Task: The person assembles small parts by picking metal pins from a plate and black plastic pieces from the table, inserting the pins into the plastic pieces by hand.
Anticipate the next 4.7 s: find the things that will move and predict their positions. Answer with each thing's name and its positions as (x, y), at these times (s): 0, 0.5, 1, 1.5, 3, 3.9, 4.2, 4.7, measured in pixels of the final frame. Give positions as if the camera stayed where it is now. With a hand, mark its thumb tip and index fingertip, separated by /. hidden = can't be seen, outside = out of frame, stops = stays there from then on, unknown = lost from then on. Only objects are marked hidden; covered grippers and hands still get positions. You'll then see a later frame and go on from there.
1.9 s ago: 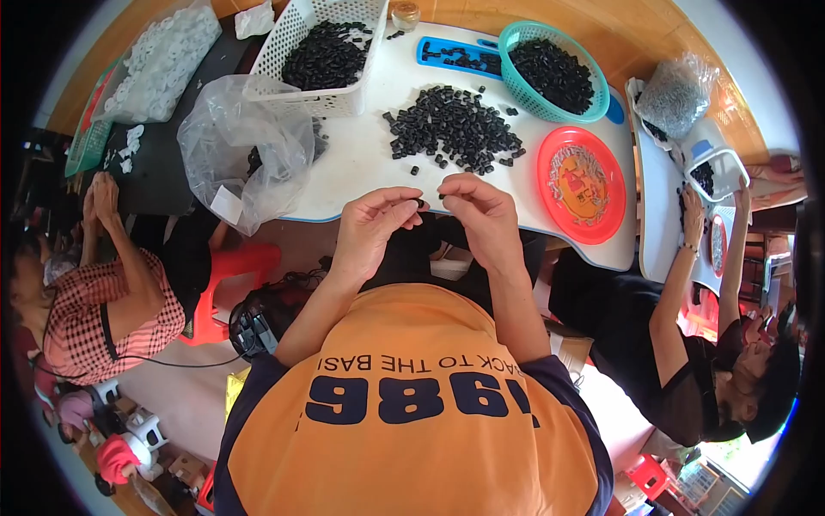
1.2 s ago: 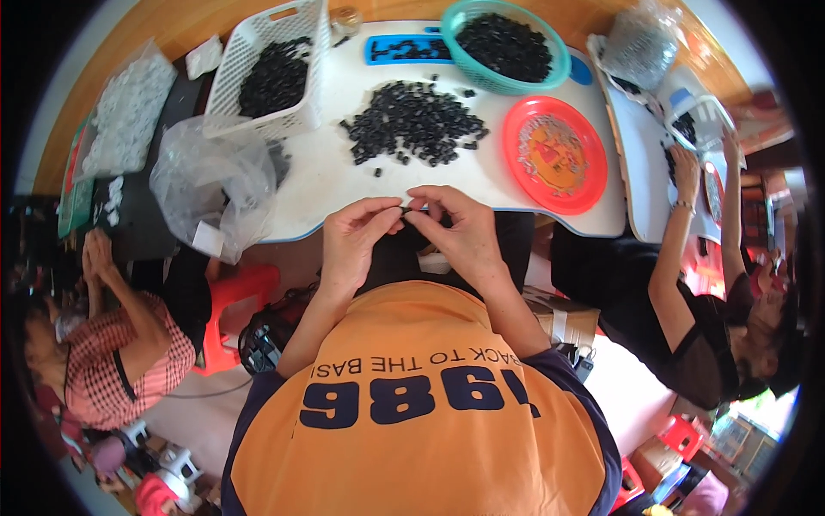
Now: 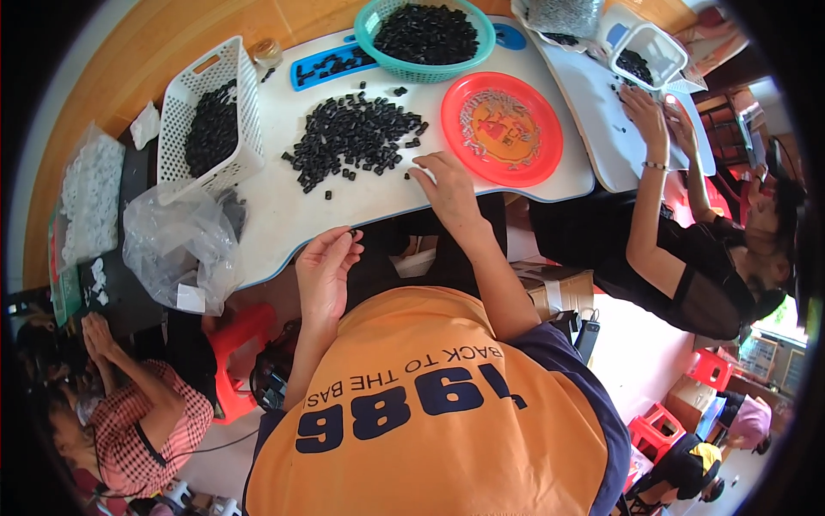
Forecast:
small black plastic piece: (353, 233) (361, 241) (355, 232) (368, 212) (355, 244) (363, 254) (363, 252) (362, 245)
small black plastic piece: (407, 175) (407, 175) (407, 175) (407, 175) (398, 198) (379, 245) stops
left hand: (341, 253)/(343, 243) (349, 260)/(351, 250) (343, 252)/(347, 243) (355, 233)/(359, 219) (344, 262)/(350, 254) (353, 271)/(356, 261) (357, 271)/(358, 260) (355, 262)/(357, 252)
right hand: (415, 185)/(418, 177) (477, 125)/(479, 121) (460, 148)/(459, 149) (385, 232)/(385, 224) (394, 216)/(389, 209) (376, 273)/(373, 260) (374, 271)/(373, 260) (371, 265)/(369, 256)

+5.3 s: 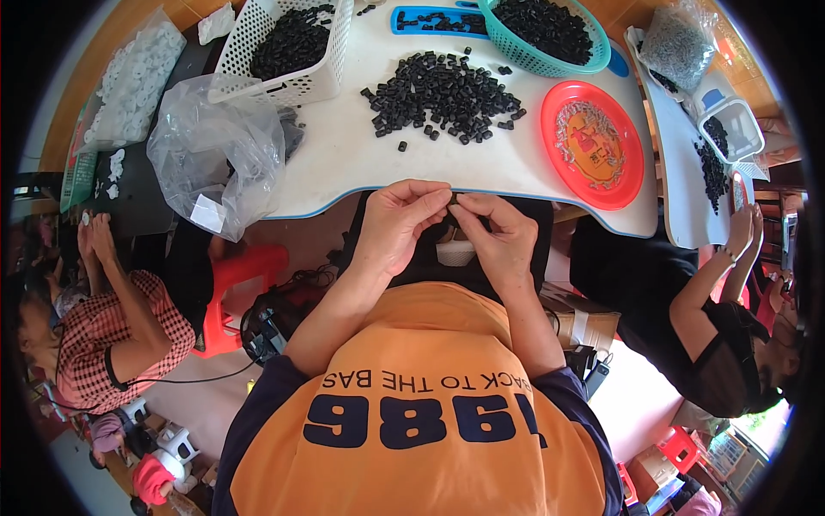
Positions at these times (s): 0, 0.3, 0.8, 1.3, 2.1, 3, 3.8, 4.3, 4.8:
small black plastic piece: (451, 199) (452, 198) (462, 213) (455, 201) hidden hidden hidden hidden hidden
small black plastic piece: (402, 146) (402, 146) (402, 146) (402, 146) (411, 135) (416, 162) (472, 169) (481, 185) (457, 181)
small metal pin: hidden hidden hidden hidden hidden hidden (506, 174) (487, 187) hidden
left hand: (432, 210)/(438, 202) (433, 209)/(439, 200) (446, 215)/(453, 195) (438, 211)/(447, 201) (420, 153)/(415, 144) (399, 185)/(400, 175) (454, 196)/(461, 175) (453, 203)/(460, 192) (435, 202)/(442, 192)
right hand: (451, 225)/(454, 215) (453, 223)/(456, 212) (451, 241)/(445, 213) (444, 223)/(440, 202) (567, 197)/(565, 186) (566, 145)/(567, 138) (504, 196)/(504, 180) (487, 206)/(488, 192) (474, 198)/(471, 181)

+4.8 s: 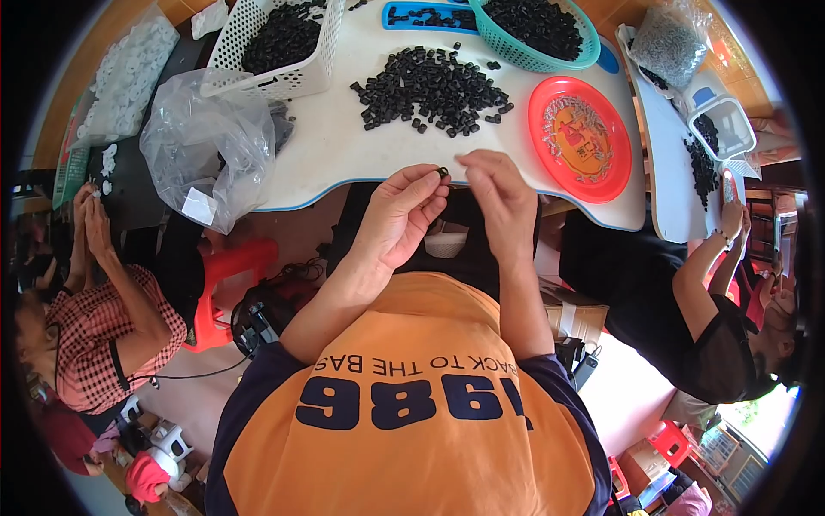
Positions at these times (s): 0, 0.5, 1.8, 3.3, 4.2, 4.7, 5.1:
small black plastic piece: (442, 172) (400, 158) (416, 175) (419, 195) (425, 215) (427, 189) (430, 192)
small black plastic piece: hidden (431, 117) (422, 177) (423, 198) hidden hidden hidden
left hand: (421, 192)/(428, 183) (383, 181)/(388, 175) (401, 193)/(405, 179) (398, 209)/(403, 201) (411, 225)/(415, 210) (409, 203)/(416, 197) (409, 202)/(415, 200)
right hand: (459, 188)/(456, 172) (429, 136)/(429, 127) (425, 203)/(422, 184) (419, 225)/(431, 208) (420, 248)/(413, 221) (432, 217)/(436, 198) (435, 217)/(435, 197)

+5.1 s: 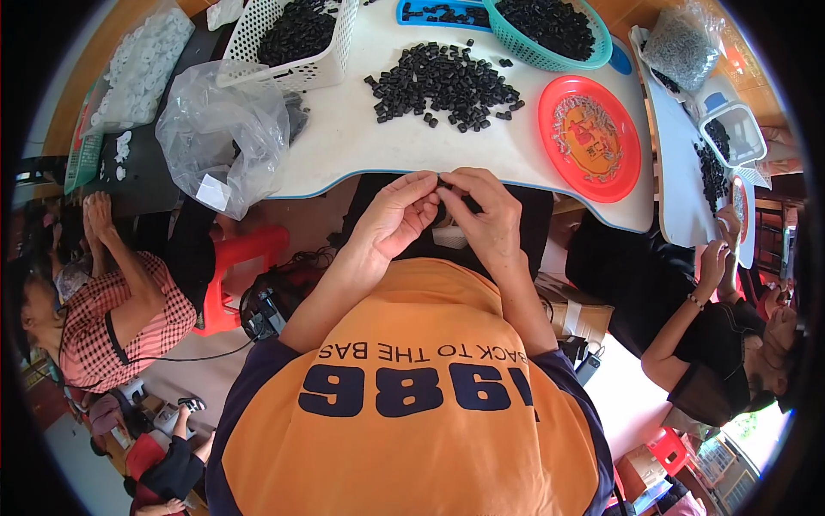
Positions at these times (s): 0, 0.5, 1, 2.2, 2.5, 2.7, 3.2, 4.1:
small black plastic piece: (440, 183) (442, 183) (441, 184) (442, 196) (440, 196) (437, 195) (438, 192) (434, 200)
left hand: (419, 192)/(425, 190) (421, 194)/(424, 191) (419, 195)/(424, 191) (422, 202)/(428, 200) (421, 204)/(427, 201) (420, 206)/(425, 203) (420, 207)/(427, 203) (414, 212)/(425, 210)
right hand: (443, 207)/(444, 188) (448, 206)/(448, 193) (448, 207)/(450, 195) (431, 221)/(426, 193) (432, 223)/(429, 202) (431, 221)/(429, 205) (431, 218)/(431, 197) (425, 228)/(424, 204)

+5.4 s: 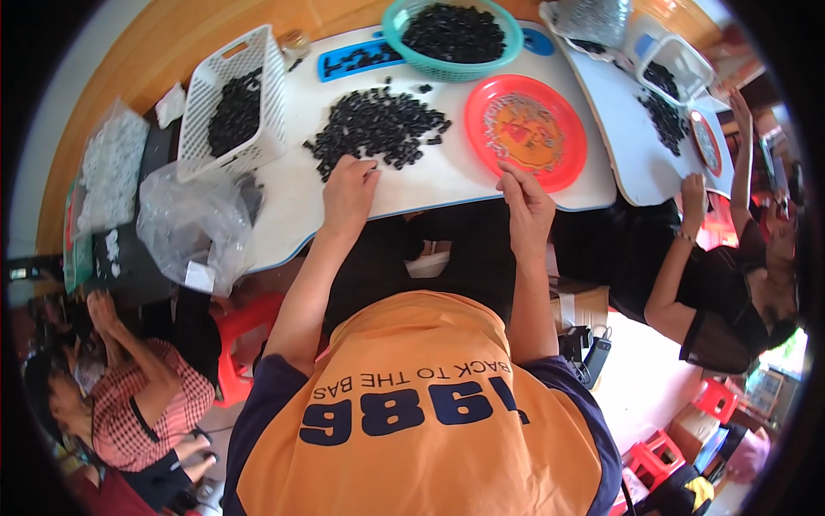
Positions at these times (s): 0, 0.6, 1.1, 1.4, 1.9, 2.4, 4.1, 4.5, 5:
small black plastic piece: hidden (376, 186) (394, 203) (389, 219) (378, 294) (362, 288) (344, 257) (350, 230) (354, 233)
small black plastic piece: hidden hidden hidden hidden hidden hidden (395, 171) (368, 221) (360, 231)
small metal pin: hidden hidden (430, 187) (397, 218) hidden hidden hidden (360, 227) hidden
left hand: (373, 188)/(370, 184) (369, 207)/(371, 197) (388, 229)/(383, 203) (386, 243)/(378, 212) (376, 315)/(373, 296) (357, 307)/(352, 283) (335, 278)/(336, 263) (339, 252)/(340, 236) (347, 259)/(341, 245)
right hand: (501, 193)/(497, 182) (507, 137)/(507, 130) (432, 206)/(429, 197) (405, 237)/(400, 229) (380, 315)/(371, 287) (383, 191)/(377, 167) (403, 187)/(402, 178) (369, 243)/(360, 226) (363, 253)/(364, 241)

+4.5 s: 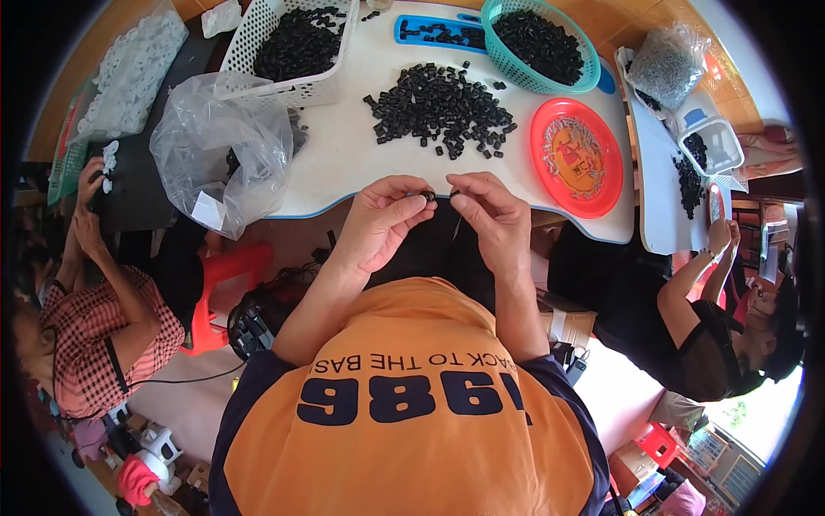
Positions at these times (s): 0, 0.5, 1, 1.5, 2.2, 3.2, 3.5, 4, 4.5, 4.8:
small black plastic piece: (428, 196) (435, 200) (431, 199) (430, 203) (431, 220) hidden hidden hidden hidden hidden
small black plastic piece: hidden hidden hidden hidden hidden (496, 155) (498, 153) (502, 165) (455, 221) (453, 192)
left hand: (409, 215)/(415, 199) (418, 225)/(418, 209) (413, 223)/(415, 207) (411, 224)/(414, 212) (415, 228)/(418, 194) (416, 141)/(422, 132) (479, 163)/(488, 156) (487, 184)/(490, 178) (436, 233)/(442, 223) (427, 203)/(436, 195)
right hand: (447, 215)/(444, 196) (439, 224)/(442, 212) (432, 223)/(432, 219) (428, 228)/(431, 221) (418, 249)/(411, 223) (510, 203)/(508, 194) (534, 208)/(533, 200) (579, 185)/(579, 177) (550, 163)/(552, 157) (535, 173)/(532, 167)

